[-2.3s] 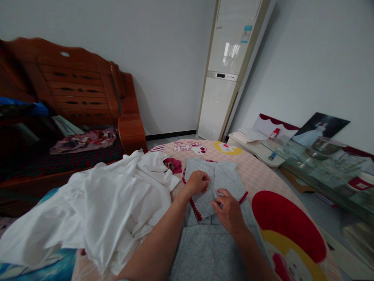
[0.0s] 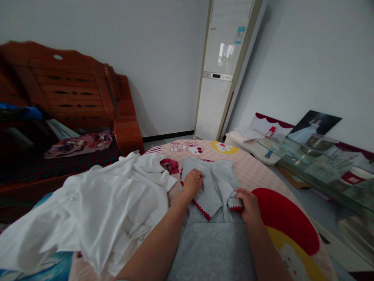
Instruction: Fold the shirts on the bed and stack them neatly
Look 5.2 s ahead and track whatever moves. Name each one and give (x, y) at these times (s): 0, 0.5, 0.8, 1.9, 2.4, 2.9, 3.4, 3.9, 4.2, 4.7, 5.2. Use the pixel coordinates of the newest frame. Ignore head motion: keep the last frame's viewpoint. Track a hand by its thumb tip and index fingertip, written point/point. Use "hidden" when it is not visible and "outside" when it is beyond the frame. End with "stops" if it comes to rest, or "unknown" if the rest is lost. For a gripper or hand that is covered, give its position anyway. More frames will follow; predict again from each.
gray shirt with red trim: (214, 214) (214, 214) (215, 215) (213, 216) (211, 215) (211, 216) (211, 216) (210, 215) (211, 216) (211, 219) (212, 223)
left hand: (200, 179)/(203, 177) (198, 177)/(204, 174) (202, 176)/(208, 175) (223, 210)/(223, 193) (209, 186)/(213, 180) (207, 190)/(211, 186) (207, 187)/(210, 188) (209, 189)/(210, 183) (212, 193)/(214, 181) (215, 217)/(217, 187) (205, 191)/(206, 189)
right hand: (237, 195)/(236, 191) (240, 195)/(239, 190) (239, 195)/(238, 191) (235, 193)/(235, 189) (215, 204)/(211, 199) (226, 199)/(224, 201) (218, 211)/(215, 210) (209, 211)/(207, 211) (215, 199)/(215, 192) (221, 207)/(220, 192) (233, 218)/(230, 216)

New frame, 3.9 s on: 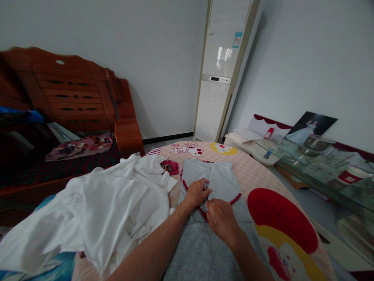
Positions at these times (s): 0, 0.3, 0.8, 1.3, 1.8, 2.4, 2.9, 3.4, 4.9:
gray shirt with red trim: (210, 215) (211, 216) (211, 219) (212, 223) (213, 229) (216, 230) (217, 230) (214, 202) (210, 197)
left hand: (209, 190)/(209, 184) (212, 193)/(214, 182) (215, 217)/(217, 187) (205, 191)/(206, 190) (202, 234)/(195, 224) (201, 232)/(195, 227) (200, 222)/(202, 219) (198, 166)/(201, 165) (182, 170)/(182, 168)
right hand: (209, 211)/(207, 211) (215, 199)/(215, 192) (221, 208)/(220, 193) (233, 218)/(229, 216) (232, 231)/(230, 222) (234, 235)/(231, 226) (246, 227)/(243, 227) (238, 170)/(230, 169) (239, 181)/(239, 186)

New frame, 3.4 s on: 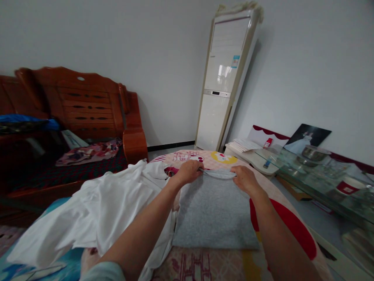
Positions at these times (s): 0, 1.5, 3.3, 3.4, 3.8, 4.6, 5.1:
left hand: (200, 172)/(203, 172) (184, 177)/(184, 175) (189, 172)/(189, 170) (188, 173)/(189, 170) (189, 173)/(190, 170) (184, 173)/(189, 182) (186, 191)/(185, 182)
right hand: (237, 177)/(230, 176) (239, 188)/(239, 194) (230, 180)/(231, 178) (229, 180)/(230, 178) (228, 175)/(230, 174) (248, 191)/(248, 190) (240, 202)/(240, 197)

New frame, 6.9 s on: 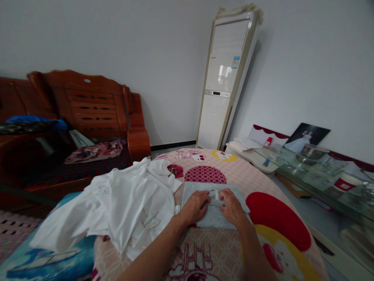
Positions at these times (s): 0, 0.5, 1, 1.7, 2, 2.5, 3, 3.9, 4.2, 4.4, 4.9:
left hand: (205, 207)/(211, 204) (197, 193)/(202, 189) (186, 182)/(190, 180) (187, 185)/(188, 182) (188, 185)/(191, 179) (188, 182)/(191, 179) (188, 181)/(194, 176) (196, 191)/(201, 191) (197, 194)/(201, 193) (197, 195)/(200, 195) (204, 194)/(206, 185)
right hand: (226, 206)/(221, 201) (220, 198)/(216, 191) (234, 184)/(229, 179) (228, 187)/(227, 188) (229, 187)/(228, 188) (231, 187)/(230, 188) (226, 187)/(221, 181) (217, 182)/(213, 183) (217, 187)/(209, 184) (217, 186)/(209, 182) (219, 190)/(219, 184)

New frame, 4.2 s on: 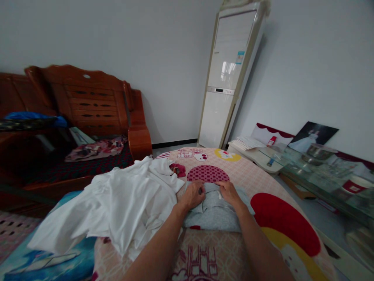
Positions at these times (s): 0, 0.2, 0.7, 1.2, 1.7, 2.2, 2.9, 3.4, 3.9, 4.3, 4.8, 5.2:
gray shirt with red trim: (215, 208) (215, 207) (215, 207) (215, 207) (216, 207) (217, 207) (224, 201) (221, 202) (222, 202) (227, 208) (233, 212) (265, 207)
left hand: (201, 194)/(205, 193) (200, 195)/(204, 196) (208, 195)/(210, 185) (205, 201)/(206, 188) (188, 190)/(189, 180) (192, 190)/(187, 180) (203, 204)/(204, 201) (199, 195)/(198, 192) (201, 201)/(201, 188) (207, 204)/(206, 194) (218, 188)/(219, 179) (241, 183)/(243, 168)
right hand: (221, 187)/(213, 184) (221, 187)/(213, 182) (223, 191)/(223, 184) (231, 197)/(230, 190) (244, 198)/(246, 198) (244, 199)/(245, 198) (247, 174)/(243, 168) (244, 203)/(246, 195) (228, 216)/(237, 204) (244, 222)/(243, 208) (256, 226)/(253, 212) (293, 216)/(294, 207)

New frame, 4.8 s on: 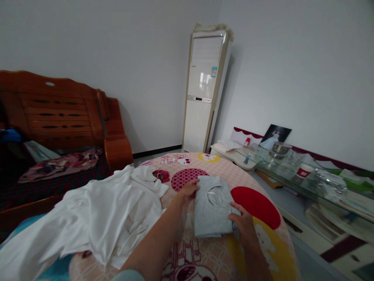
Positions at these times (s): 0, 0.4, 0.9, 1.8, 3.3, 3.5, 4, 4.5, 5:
gray shirt with red trim: (213, 207) (238, 197) (247, 186) (252, 189) (252, 196) stops
white shirt with black lettering: (143, 205) (143, 205) (143, 205) (143, 205) (143, 205) (143, 205) (142, 206) (141, 206) (155, 211)
left hand: (200, 188)/(201, 180) (219, 181)/(221, 168) (233, 186)/(230, 174) (206, 192)/(208, 185) (172, 208)/(174, 205) (171, 207)/(174, 204) (157, 206)/(164, 196) (165, 195)/(168, 193) (197, 209)/(199, 211)
right hand: (232, 215)/(231, 204) (259, 201)/(260, 194) (261, 198)/(272, 192) (248, 197)/(246, 195) (210, 208)/(207, 201) (210, 208)/(207, 200) (210, 208)/(206, 201) (209, 208)/(206, 202) (201, 212)/(198, 208)

